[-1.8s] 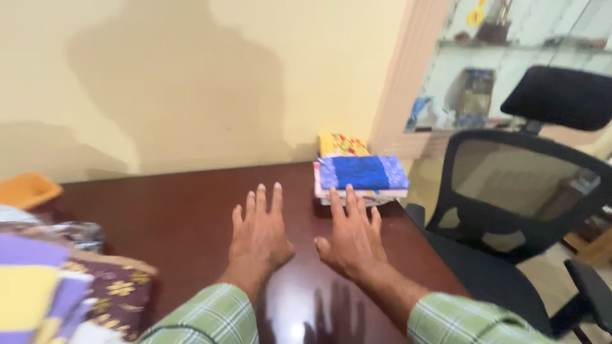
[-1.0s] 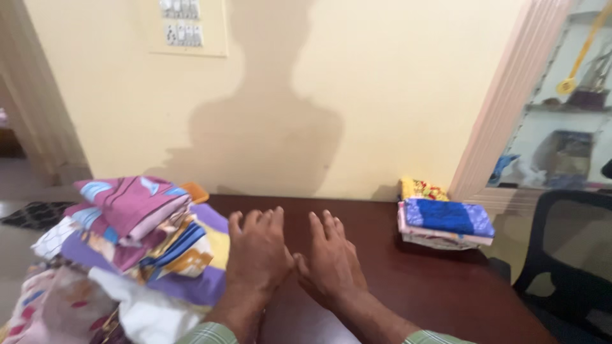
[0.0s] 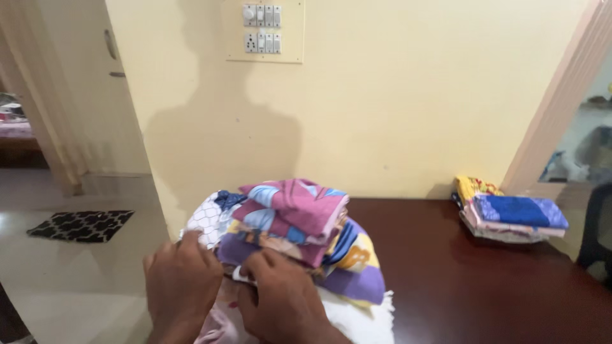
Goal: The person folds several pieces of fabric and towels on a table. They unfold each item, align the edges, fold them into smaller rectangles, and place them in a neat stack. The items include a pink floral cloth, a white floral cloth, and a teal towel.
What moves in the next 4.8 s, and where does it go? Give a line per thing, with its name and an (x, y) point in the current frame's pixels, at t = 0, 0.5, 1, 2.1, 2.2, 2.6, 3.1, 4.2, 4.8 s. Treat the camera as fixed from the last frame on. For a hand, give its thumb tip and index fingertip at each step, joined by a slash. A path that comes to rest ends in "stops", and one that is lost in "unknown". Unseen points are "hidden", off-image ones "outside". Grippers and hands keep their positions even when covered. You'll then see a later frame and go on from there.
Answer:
magenta floral cloth with blue leaves: (295, 210) (295, 210) (295, 210) (295, 210) (279, 202) (290, 213) (290, 227) (299, 180) (299, 171)
pale pink cloth with red spots: (222, 320) (216, 313) (229, 313) (184, 281) stops
left hand: (205, 247)/(199, 235) (209, 313)/(210, 309) (215, 293)/(227, 291) (242, 231)/(235, 215) (260, 228)/(262, 212) (298, 258)/(305, 232) (304, 275)/(301, 254) (309, 224)/(292, 216) (318, 182)/(289, 190)
right hand: (245, 292)/(249, 274) outside/(239, 308) (259, 312)/(262, 309) (289, 230)/(297, 185) (299, 221)/(303, 187) (322, 230)/(317, 221) (316, 249)/(312, 241) (344, 172)/(333, 170) (336, 145)/(326, 136)

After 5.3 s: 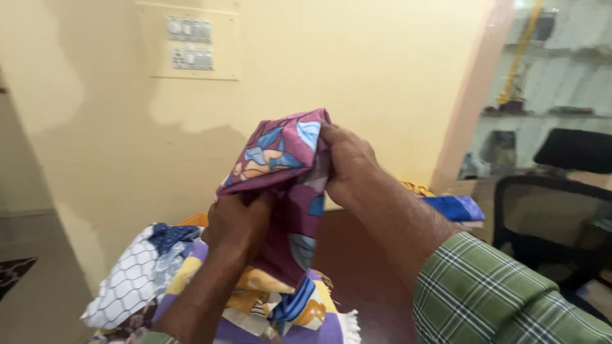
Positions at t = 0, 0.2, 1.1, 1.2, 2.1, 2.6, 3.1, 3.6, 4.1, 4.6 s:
magenta floral cloth with blue leaves: (282, 186) (324, 199) (497, 262) (507, 274) (504, 241) (526, 248) (515, 247) (497, 227) (512, 223) (502, 216)
left hand: (273, 191)/(253, 198) (286, 188)/(241, 196) (467, 194)/(456, 199) (483, 201)/(471, 200) (492, 202)/(488, 203) (481, 193)/(456, 181) (521, 196)/(510, 198) (482, 185)/(479, 193) (490, 166)/(474, 174) (477, 165)/(472, 152)
right hand: (322, 123)/(311, 123) (351, 126)/(340, 128) (545, 211)/(541, 217) (545, 215)/(546, 216) (523, 198)/(512, 205) (541, 191)/(537, 195) (518, 172)/(512, 180) (515, 170)/(509, 174) (520, 158)/(505, 164) (528, 148)/(513, 158)

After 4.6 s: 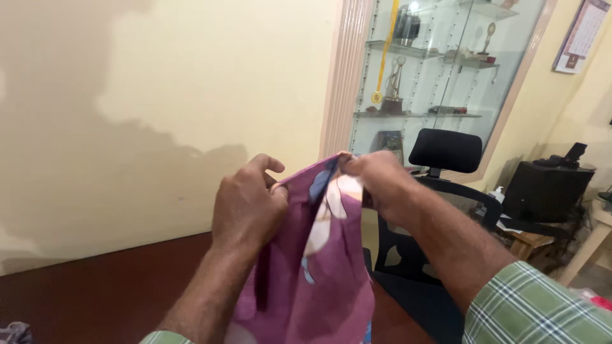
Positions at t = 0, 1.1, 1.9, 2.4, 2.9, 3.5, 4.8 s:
magenta floral cloth with blue leaves: (314, 253) (336, 234) (327, 246) (312, 258) (307, 251) (297, 274) (295, 281)
left hand: (281, 187)/(279, 169) (275, 219)/(289, 221) (306, 200)/(318, 192) (296, 186)/(289, 193) (294, 212)/(303, 197) (296, 212)/(302, 207) (281, 194)/(288, 191)
right hand: (344, 161)/(334, 174) (362, 135)/(367, 117) (336, 171)/(322, 169) (321, 198)/(308, 186) (321, 187)/(321, 196) (317, 222)/(290, 199) (310, 200)/(293, 195)

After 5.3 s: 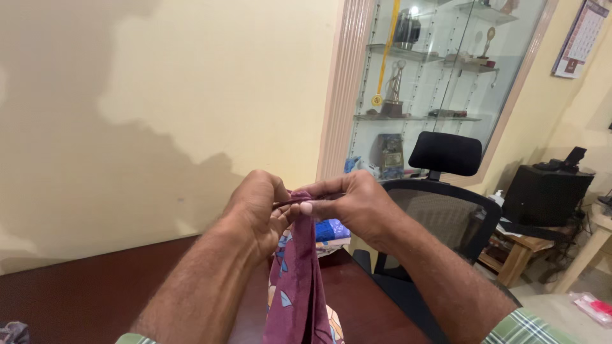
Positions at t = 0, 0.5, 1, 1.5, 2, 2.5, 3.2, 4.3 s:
magenta floral cloth with blue leaves: (299, 282) (306, 270) (348, 248) (327, 250) (289, 249) (291, 234) (325, 263) (311, 300)
left hand: (284, 193)/(289, 188) (293, 216)/(298, 214) (304, 241)/(274, 255) (246, 253)/(227, 252) (214, 179)/(217, 176) (217, 157)/(217, 156) (267, 200)/(282, 201) (248, 301)/(256, 298)
right hand: (304, 209)/(297, 197) (329, 178)/(318, 184) (368, 120)/(356, 124) (376, 123)/(367, 128) (389, 161)/(367, 166) (398, 158)/(380, 151) (366, 181)/(351, 185) (374, 284)/(373, 289)

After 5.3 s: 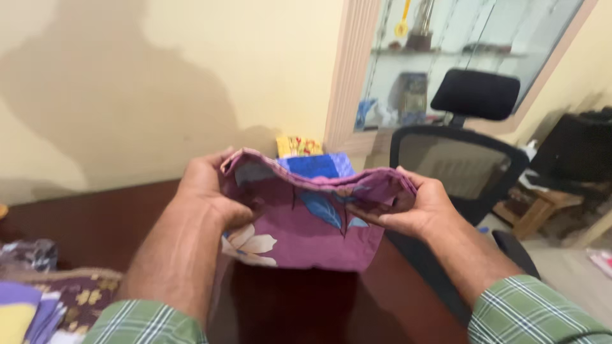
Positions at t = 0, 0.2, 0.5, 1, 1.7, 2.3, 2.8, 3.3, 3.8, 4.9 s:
magenta floral cloth with blue leaves: (306, 215) (298, 205) (293, 164) (307, 204) (301, 277) (306, 282) (304, 262) (302, 261) (305, 268) (300, 269)
left hand: (230, 151)/(245, 149) (230, 99)/(247, 95) (224, 89)/(238, 92) (218, 171)/(237, 170) (213, 304)/(223, 302) (232, 249)/(239, 246) (249, 218)/(251, 215) (253, 213)/(254, 211) (260, 231)/(253, 224) (277, 299)/(272, 292)
right hand: (399, 168)/(375, 172) (403, 128)/(382, 131) (405, 114)/(390, 122) (399, 180)/(389, 184) (399, 289)/(397, 294) (379, 255)/(374, 244) (355, 223)/(354, 216) (347, 219)/(347, 215) (342, 227)/(343, 220) (360, 284)/(361, 285)

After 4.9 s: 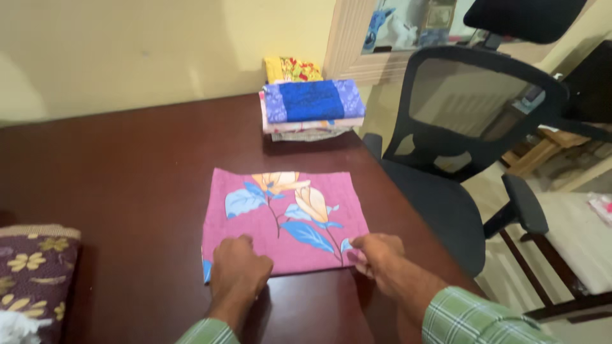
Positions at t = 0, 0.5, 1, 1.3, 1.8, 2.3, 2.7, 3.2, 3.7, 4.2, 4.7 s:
magenta floral cloth with blue leaves: (285, 223) (286, 219) (269, 229) (266, 227) (277, 233) (266, 236) (252, 246) (258, 243) (249, 233) (255, 241) (279, 247)
left hand: (256, 260)/(250, 250) (296, 281)/(297, 267) (339, 254)/(324, 228) (325, 236)/(318, 230) (323, 239)/(326, 237) (290, 255)/(288, 257) (252, 273)/(253, 278) (249, 238)/(240, 258) (223, 228)/(224, 225) (235, 238)/(230, 235) (257, 238)/(244, 242)
right hand: (354, 242)/(354, 242) (359, 242)/(365, 244) (336, 222)/(334, 230) (347, 195)/(340, 219) (350, 193)/(350, 193) (294, 176)/(305, 168) (244, 208)/(242, 192) (300, 222)/(308, 233) (296, 225)/(299, 234) (286, 230)/(289, 232) (318, 231)/(319, 235)

